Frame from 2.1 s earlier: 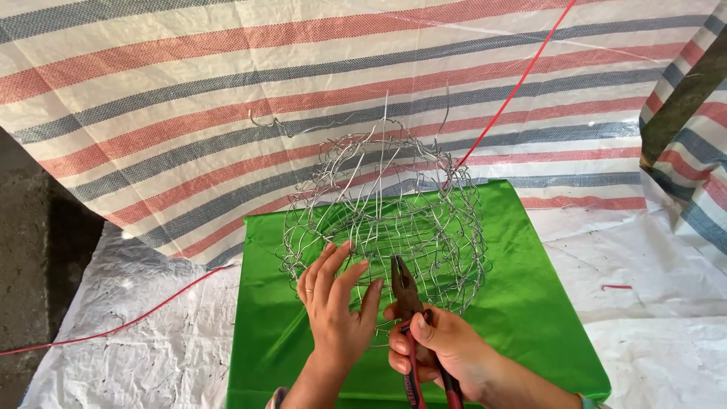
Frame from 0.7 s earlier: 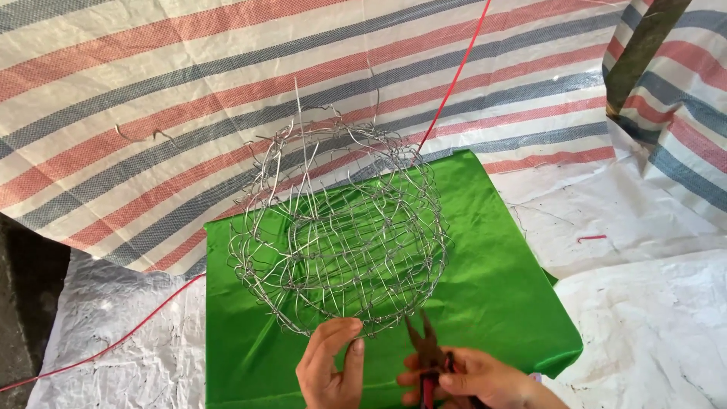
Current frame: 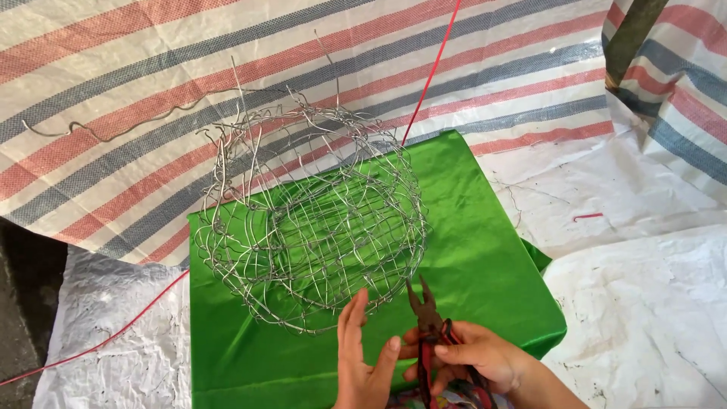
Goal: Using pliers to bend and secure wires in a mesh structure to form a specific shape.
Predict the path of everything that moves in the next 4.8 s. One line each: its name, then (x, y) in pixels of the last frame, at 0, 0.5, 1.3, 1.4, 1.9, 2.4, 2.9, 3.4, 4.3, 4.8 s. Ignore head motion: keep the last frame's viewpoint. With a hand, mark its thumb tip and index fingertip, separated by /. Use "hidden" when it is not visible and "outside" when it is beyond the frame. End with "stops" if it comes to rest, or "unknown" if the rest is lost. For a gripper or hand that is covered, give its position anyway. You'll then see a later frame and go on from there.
wire mesh basket: (314, 218) (316, 223) (312, 227) (312, 227) (311, 227) (311, 228) (313, 221) (298, 224) (295, 198) (300, 214)
red-handled pliers: (433, 332) (417, 322) (419, 325) (418, 325) (413, 324) (414, 325) (448, 316) (460, 311) (455, 305) (448, 283)
left hand: (397, 339)/(366, 293) (381, 293)/(388, 270) (377, 294)/(387, 275) (377, 295)/(388, 276) (376, 295)/(386, 276) (374, 296)/(386, 278) (395, 277)/(405, 279) (358, 281)/(360, 273) (338, 265)/(342, 259) (333, 284)/(338, 277)
right hand: (438, 350)/(413, 340) (424, 333)/(396, 331) (418, 337)/(403, 329) (418, 340)/(408, 335) (414, 338)/(407, 349) (420, 340)/(406, 347) (447, 332)/(429, 323) (458, 325)/(440, 317) (450, 314)/(435, 294) (446, 281)/(430, 268)

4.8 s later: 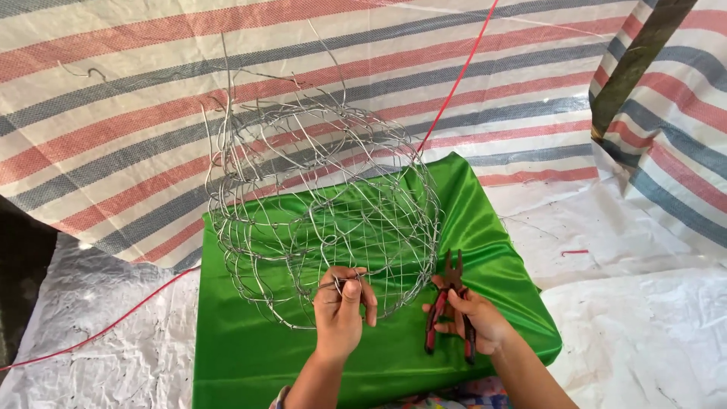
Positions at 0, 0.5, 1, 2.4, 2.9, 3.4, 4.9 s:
wire mesh basket: (325, 212) (342, 212) (315, 192) (293, 200) (305, 198) (332, 224) (371, 234)
red-handled pliers: (452, 293) (447, 287) (467, 310) (444, 311) (464, 312) (470, 308) (465, 295)
left hand: (353, 282)/(356, 277) (365, 286)/(369, 282) (313, 293)/(325, 286) (257, 296)/(277, 288) (312, 334)/(326, 319) (325, 352)/(334, 344) (349, 312)/(360, 312)
right hand: (451, 290)/(434, 278) (448, 280)/(429, 267) (462, 322)/(445, 302) (439, 330)/(425, 307) (455, 324)/(444, 304) (462, 313)/(453, 296) (453, 316)/(440, 290)

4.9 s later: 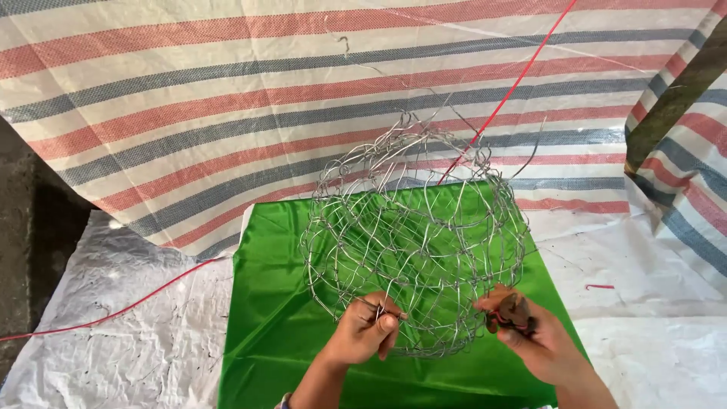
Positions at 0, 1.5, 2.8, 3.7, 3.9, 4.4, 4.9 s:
wire mesh basket: (416, 244) (383, 248) (361, 249) (413, 243) stops
red-handled pliers: (511, 316) (499, 337) (502, 330) (499, 334) (508, 343) (500, 359) (471, 360)
left hand: (394, 320)/(402, 321) (196, 260)/(198, 257) (273, 270)/(236, 253) (347, 381)/(326, 339) (335, 395)/(309, 351) (395, 306)/(385, 287) (390, 293)/(390, 275)
right hand: (497, 336)/(484, 308) (473, 347)/(472, 320) (477, 343)/(473, 314) (474, 344)/(474, 322) (484, 361)/(477, 341) (495, 380)/(472, 355) (475, 382)/(447, 359)

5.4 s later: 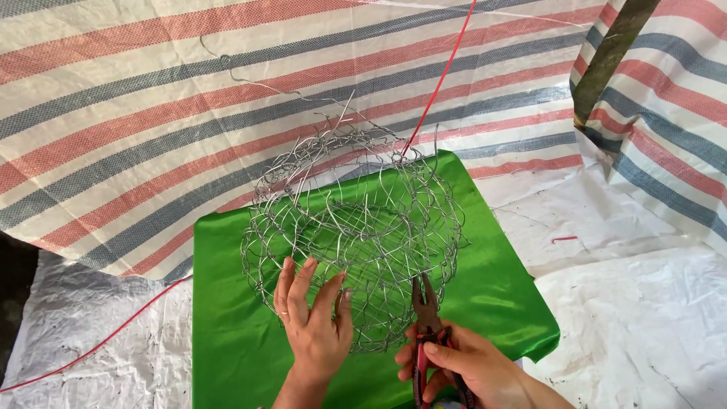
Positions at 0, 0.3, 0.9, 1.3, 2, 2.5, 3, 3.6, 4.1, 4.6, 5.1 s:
red-handled pliers: (431, 332) (434, 329) (437, 328) (455, 336) (461, 322) (458, 319) (456, 320) (457, 316) (454, 314) (459, 323) (485, 319)
left hand: (345, 289)/(342, 274) (345, 290)/(342, 274) (343, 290)/(341, 274) (345, 289)/(341, 272) (342, 290)/(338, 275) (340, 292)/(338, 277) (337, 294)/(335, 280) (335, 297)/(336, 282) (335, 294)/(335, 279) (349, 293)/(315, 280) (331, 270)/(319, 275)
right hand: (428, 347)/(409, 335) (427, 339)/(411, 338) (448, 335)/(424, 340) (464, 352)/(437, 345) (470, 343)/(440, 329) (469, 331)/(439, 329) (467, 326)/(441, 330) (462, 329)/(451, 333) (457, 328)/(444, 329) (466, 336)/(441, 331) (491, 331)/(465, 324)

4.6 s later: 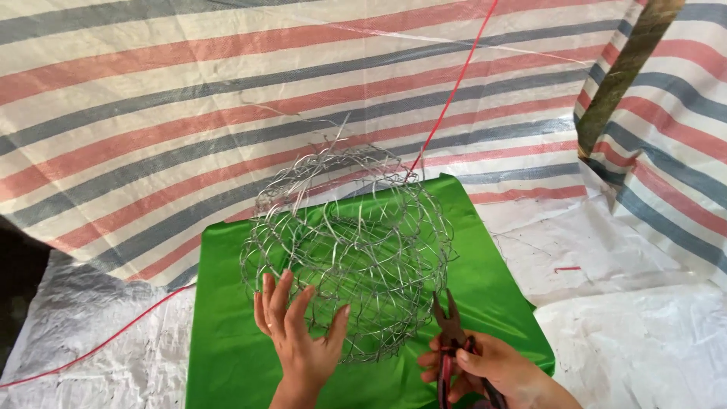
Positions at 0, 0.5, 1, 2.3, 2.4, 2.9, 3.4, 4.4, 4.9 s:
wire mesh basket: (346, 252) (348, 248) (323, 232) (353, 248) stops
red-handled pliers: (453, 340) (480, 337) (486, 342) (445, 351) (443, 350) stops
left hand: (346, 303)/(314, 288) (330, 281)/(318, 285) (264, 273)/(250, 277) (291, 267)/(283, 260) (290, 267)/(282, 261) (293, 269)/(284, 264) (292, 269)/(284, 265) (292, 271)/(283, 267) (291, 272)/(283, 259)
right hand: (459, 352)/(435, 346) (485, 349)/(460, 342) (491, 355)/(465, 343) (458, 359)/(430, 366) (457, 355)/(433, 367) (452, 358)/(429, 370) (448, 359)/(424, 372) (452, 372)/(431, 379) (447, 376)/(430, 374)

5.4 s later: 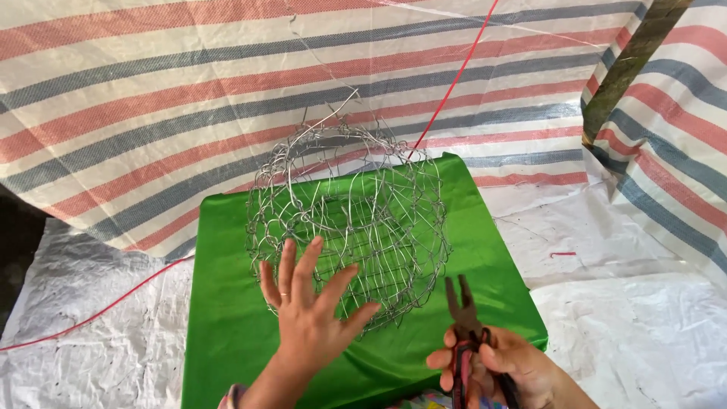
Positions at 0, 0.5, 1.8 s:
wire mesh basket: (348, 227) (352, 229) (364, 249)
left hand: (381, 298)/(354, 267) (358, 265)/(345, 294) (325, 287)/(312, 311)
right hand: (484, 350)/(449, 341) (488, 339)/(458, 328) (480, 350)/(447, 339)

